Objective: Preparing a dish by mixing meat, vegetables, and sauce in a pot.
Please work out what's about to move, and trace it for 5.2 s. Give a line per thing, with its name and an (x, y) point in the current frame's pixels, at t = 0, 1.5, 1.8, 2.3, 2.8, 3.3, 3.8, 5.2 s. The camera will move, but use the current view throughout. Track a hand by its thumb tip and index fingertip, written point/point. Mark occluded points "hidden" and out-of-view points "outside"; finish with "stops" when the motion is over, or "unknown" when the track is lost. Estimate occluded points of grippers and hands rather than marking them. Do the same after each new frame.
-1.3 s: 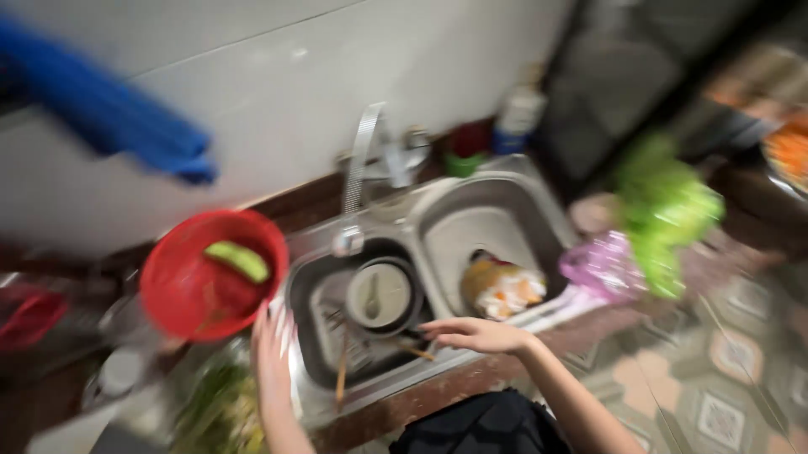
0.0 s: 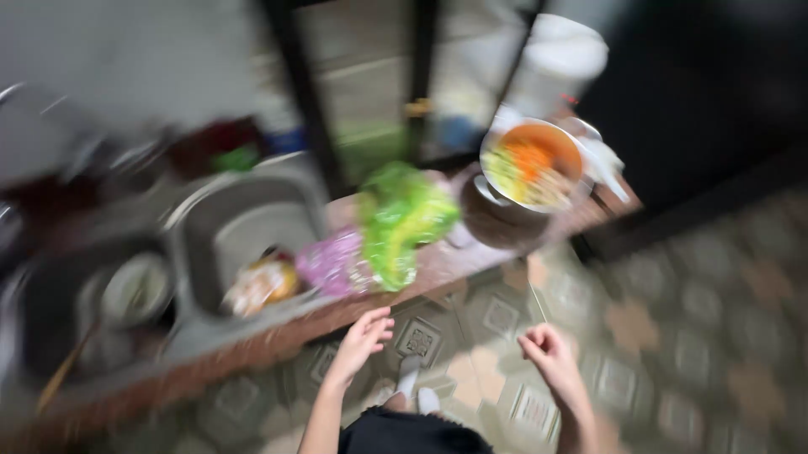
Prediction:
pair of long wooden chopsticks: (66, 368) (66, 368) (82, 313) (40, 346) (41, 327) (26, 324) (56, 325) (67, 345)
chrome faucet handle: (130, 161) (130, 161) (130, 161) (130, 161) (164, 126) (161, 131) (177, 116) (177, 116)
left hand: (379, 325)/(385, 313) outside (19, 431)/(31, 417) (88, 302)/(107, 304) (82, 297)/(92, 305) (72, 293)/(80, 301) (96, 302)/(107, 310) (110, 311)/(114, 324)
right hand: (522, 340)/(536, 346) (121, 327)/(69, 333) (108, 326)/(90, 322) (50, 360)/outside (155, 126)/(140, 120) (143, 130)/(119, 116) (114, 215)/(103, 223) (92, 290)/(46, 270)

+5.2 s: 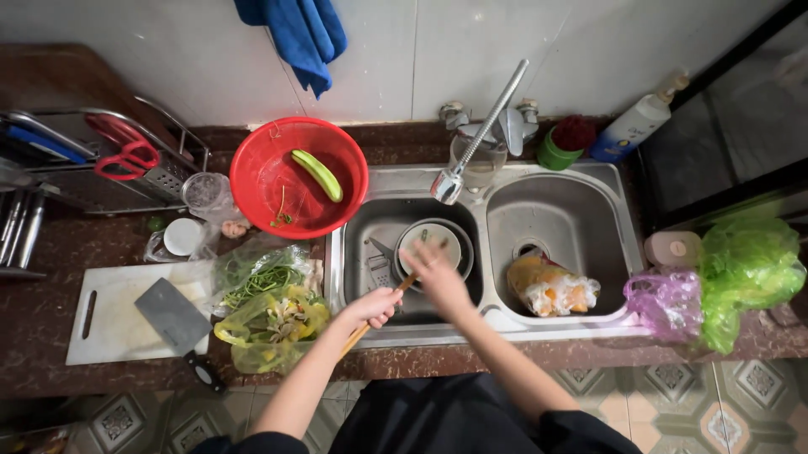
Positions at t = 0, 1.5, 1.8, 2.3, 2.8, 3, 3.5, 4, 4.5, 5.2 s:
pair of long wooden chopsticks: (375, 315) (622, 426) outside outside outside outside outside outside outside outside
left hand: (400, 291)/(398, 304) (589, 357)/(610, 375) (788, 443)/outside outside outside outside outside outside outside outside
right hand: (425, 279)/(403, 252) (610, 402)/(602, 378) outside outside outside outside outside outside outside outside

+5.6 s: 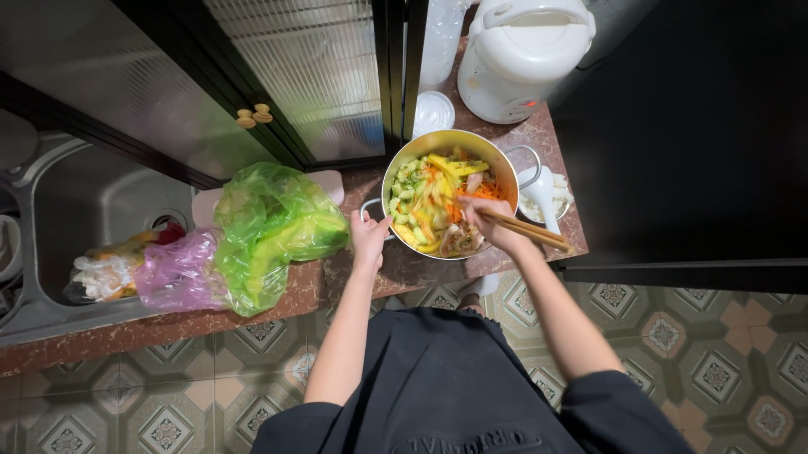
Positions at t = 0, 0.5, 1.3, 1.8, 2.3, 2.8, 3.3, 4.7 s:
pair of long wooden chopsticks: (511, 224) (510, 272) (533, 244) (520, 217) (548, 248) (513, 260) (506, 256) (554, 260)
right hand: (470, 209)/(471, 218) (459, 260)/(462, 267) (477, 236)/(476, 242) (474, 200)/(471, 205) (484, 239)/(491, 247) (475, 234)/(481, 243) (467, 230)/(470, 241) (484, 246)/(491, 255)

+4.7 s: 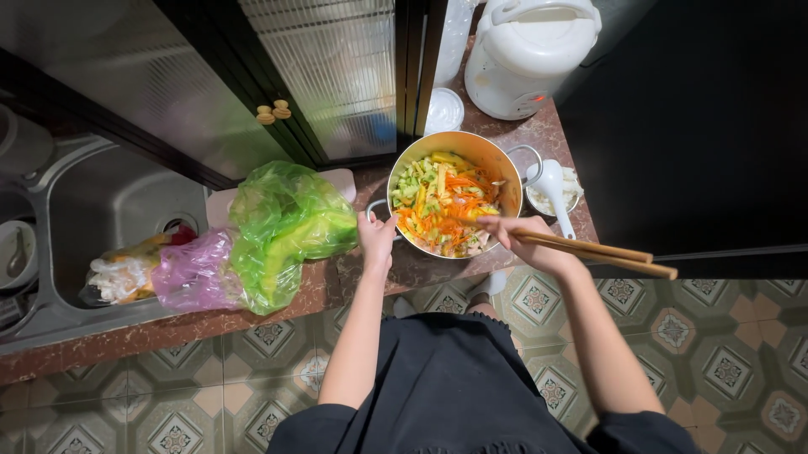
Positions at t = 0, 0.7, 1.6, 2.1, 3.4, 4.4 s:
pair of long wooden chopsticks: (574, 248) (538, 214) (545, 190) (518, 228) (524, 248) (573, 193)
right hand: (503, 237)/(511, 245) (506, 203)/(511, 214) (499, 206)/(506, 211) (468, 224)/(477, 231) (467, 223)/(466, 232) (518, 184)/(517, 189)

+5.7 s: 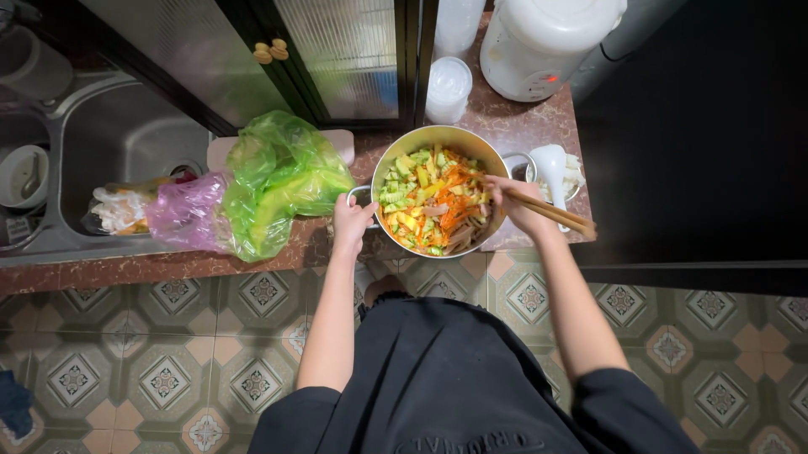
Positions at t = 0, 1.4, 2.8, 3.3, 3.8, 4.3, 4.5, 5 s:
pair of long wooden chopsticks: (533, 204) (521, 195) (500, 205) (566, 211) (525, 233) (497, 223) (534, 222) (489, 252)
right hand: (494, 194)/(497, 205) (486, 169)/(480, 168) (473, 181)/(473, 188) (491, 233)/(507, 238) (481, 218)/(485, 225) (462, 201)/(465, 211) (478, 218)/(486, 226) (460, 230)/(458, 232)

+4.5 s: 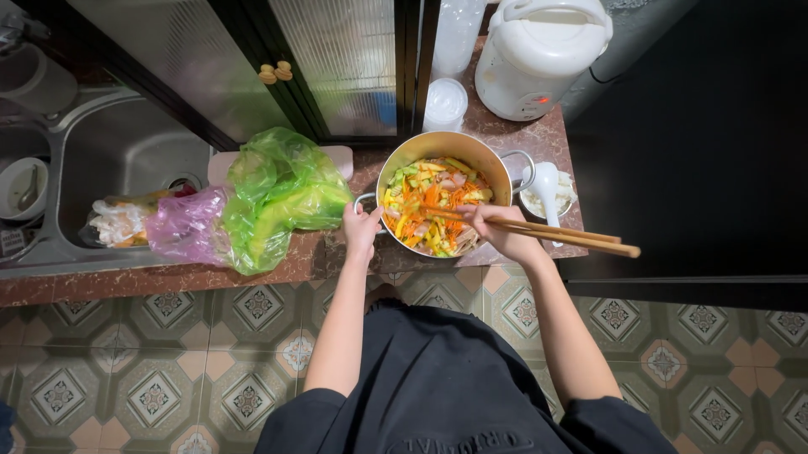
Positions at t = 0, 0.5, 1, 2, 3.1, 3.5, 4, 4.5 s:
pair of long wooden chopsticks: (530, 230) (487, 259) (514, 215) (536, 207) (539, 221) (556, 185) (486, 214) (567, 204)
right hand: (476, 226)/(484, 233) (458, 238)/(457, 240) (474, 198)/(477, 207) (486, 186)/(480, 192) (498, 203)/(495, 212) (504, 191)/(499, 199) (439, 216)/(446, 225) (512, 187)/(515, 195)

